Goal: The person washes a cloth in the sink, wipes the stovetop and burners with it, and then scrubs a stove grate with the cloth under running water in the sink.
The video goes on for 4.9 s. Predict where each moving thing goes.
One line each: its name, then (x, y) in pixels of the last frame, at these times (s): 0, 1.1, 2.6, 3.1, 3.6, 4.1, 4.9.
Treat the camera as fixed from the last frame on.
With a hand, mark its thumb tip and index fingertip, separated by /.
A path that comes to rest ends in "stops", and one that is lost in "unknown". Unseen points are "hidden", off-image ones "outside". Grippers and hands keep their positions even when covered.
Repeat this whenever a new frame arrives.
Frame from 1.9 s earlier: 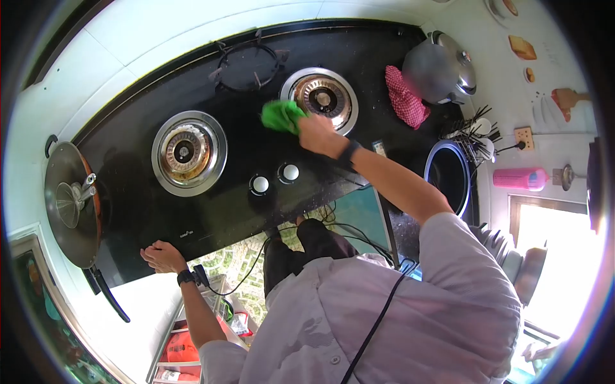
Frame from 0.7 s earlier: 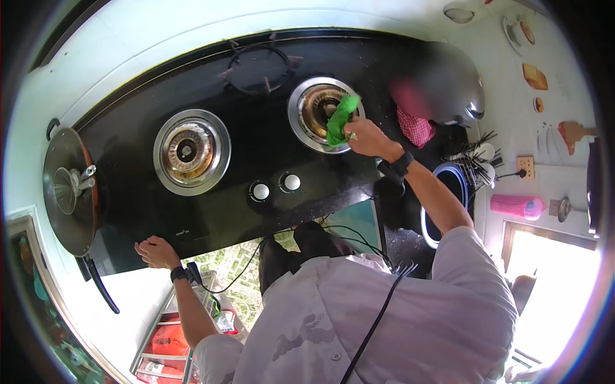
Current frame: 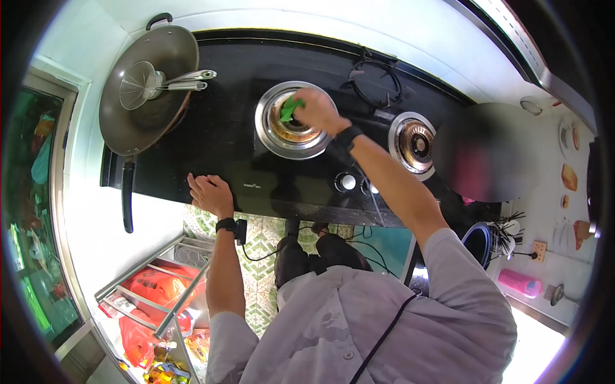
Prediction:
green cloth: (289, 108) (277, 131) outside outside outside outside hidden
left hand: (209, 177)/(207, 182) (211, 178)/(206, 181) outside outside outside outside outside
right hand: (298, 108)/(294, 98) (284, 160)/(284, 156) outside outside outside outside outside

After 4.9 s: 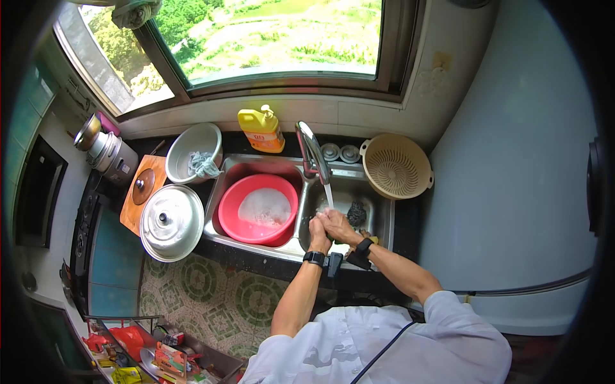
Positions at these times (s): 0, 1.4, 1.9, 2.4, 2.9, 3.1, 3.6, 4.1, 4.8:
left hand: (318, 212)/(326, 213) (313, 207)/(320, 207) (328, 202)/(332, 205) (319, 201)/(322, 199) (332, 209)/(331, 204) (329, 200)/(331, 200) (319, 193)/(334, 191) (345, 204)/(347, 205) (313, 200)/(338, 204)
right hand: (319, 215)/(323, 218) (309, 209)/(316, 212) (328, 195)/(333, 202) (315, 205)/(321, 205) (330, 201)/(331, 202) (341, 201)/(333, 210) (319, 198)/(322, 194) (333, 173)/(335, 170) (328, 216)/(333, 203)

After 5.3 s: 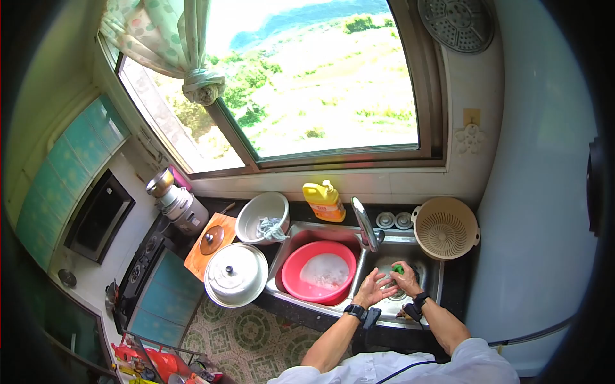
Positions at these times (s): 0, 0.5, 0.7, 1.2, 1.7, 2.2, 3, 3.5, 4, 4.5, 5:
green cloth: (397, 270) (402, 267) (403, 266) (399, 282) (377, 294) (350, 306) (205, 339) (168, 319) (152, 298) (137, 287) (118, 275)
left hand: (378, 269)/(387, 275) (375, 276)/(381, 281) (378, 277)/(381, 280) (381, 278)/(383, 279) (386, 284)/(388, 285) (347, 310)/(351, 302) (198, 342)/(199, 338) (161, 323)/(161, 319) (150, 306)/(151, 305) (139, 301)/(141, 302) (115, 285)/(117, 286)
right hand: (391, 274)/(394, 265) (397, 268)/(395, 271) (398, 265)/(398, 270) (400, 261)/(395, 272) (405, 263)/(403, 271) (349, 303)/(346, 292) (210, 336)/(213, 335) (173, 313)/(172, 312) (154, 288)/(157, 291) (133, 276)/(135, 277) (121, 268)/(122, 268)

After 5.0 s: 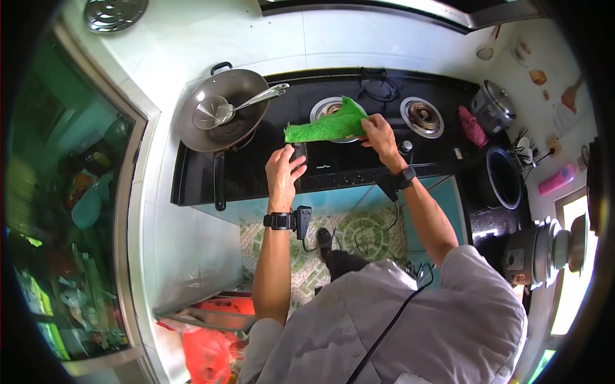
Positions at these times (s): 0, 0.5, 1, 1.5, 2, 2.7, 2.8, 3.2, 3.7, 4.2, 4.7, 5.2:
green cloth: (332, 124) (305, 107) (314, 133) (343, 140) (336, 137) (339, 98) (311, 101) (325, 103) (351, 106) (319, 121) (391, 91) (411, 106)
left hand: (291, 148)/(292, 149) (268, 169)/(264, 170) (268, 169)/(266, 170) (269, 169)/(266, 171) (268, 169)/(267, 172) (267, 169)/(266, 172) (267, 168)/(266, 171) (266, 168)/(265, 172) (265, 167)/(264, 170) (267, 169)/(265, 172) (267, 171)/(265, 175) (275, 171)/(272, 176)
right hand: (364, 121)/(365, 122) (295, 115)/(308, 103) (305, 143)/(313, 126) (354, 147)/(346, 137) (347, 138)/(345, 136) (343, 95)/(340, 93) (320, 103)/(315, 101) (337, 100)/(336, 99) (347, 99)/(346, 99) (318, 139)/(313, 137) (402, 88)/(405, 89) (396, 102)/(397, 100)

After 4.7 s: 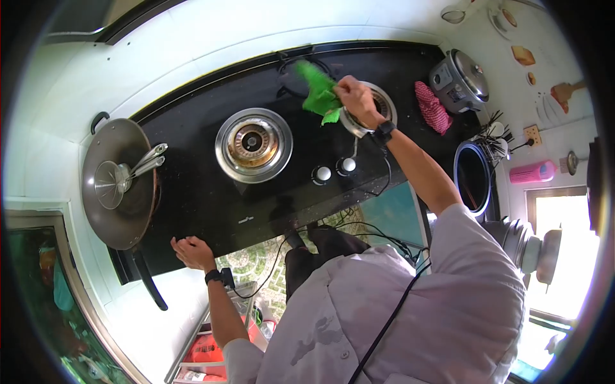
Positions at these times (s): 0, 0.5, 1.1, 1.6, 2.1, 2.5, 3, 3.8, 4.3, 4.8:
green cloth: (320, 94) (350, 93) (337, 116) (343, 115) (365, 83) (371, 147) (382, 121) (408, 129) (425, 138) (423, 89)
black round stove grate: (303, 76) (303, 76) (303, 76) (303, 76) (303, 76) (303, 76) (303, 76) (313, 63) (346, 73) (386, 84)
left hand: (188, 239)/(188, 243) (196, 234)/(196, 239) (196, 233)/(194, 238) (196, 234)/(193, 239) (195, 234)/(192, 239) (193, 234)/(193, 240) (327, 113)/(312, 108) (313, 57)/(316, 65) (335, 79)/(340, 86) (374, 102)/(378, 110)
right hand: (337, 88)/(342, 87) (329, 92)/(331, 87) (339, 124)/(334, 116) (352, 128)/(347, 122) (373, 87)/(370, 84) (373, 152)/(369, 142) (393, 119)/(393, 118) (415, 127)/(415, 127) (434, 133)/(434, 132) (412, 111)/(422, 108)

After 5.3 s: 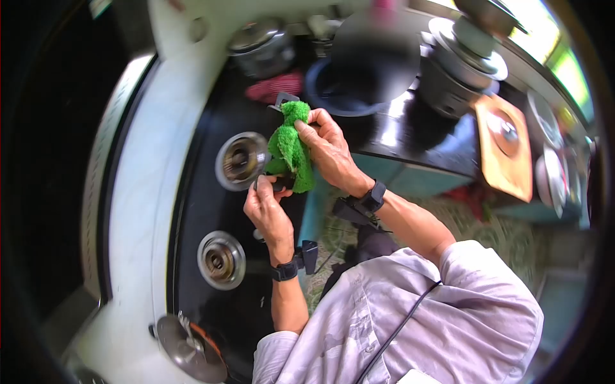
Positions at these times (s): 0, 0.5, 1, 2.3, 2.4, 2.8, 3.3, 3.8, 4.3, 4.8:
green cloth: (291, 146) (527, 216) (567, 279) (575, 167) (575, 162) (581, 175) (574, 175) (578, 172) (575, 173) (573, 169)
black round stove grate: (279, 149) (502, 207) (574, 248) (578, 188) (578, 186) (571, 182) (575, 187) (573, 182) (574, 188) (572, 183)
left hand: (260, 177)/(275, 179) (488, 198)/(490, 207) (573, 228)/(571, 235) (578, 186)/(578, 190) (578, 185)/(578, 188) (575, 178)/(574, 182) (578, 177)/(576, 178) (575, 171)/(574, 173) (574, 171)/(575, 170) (576, 185)/(573, 184)
right hand: (299, 122)/(302, 124) (542, 210)/(538, 208) (573, 284)/(571, 283) (579, 162)/(578, 160) (576, 159)/(575, 158) (582, 174)/(580, 172) (577, 171)/(575, 174) (580, 169)/(579, 172) (576, 177)/(576, 173) (574, 171)/(573, 173)

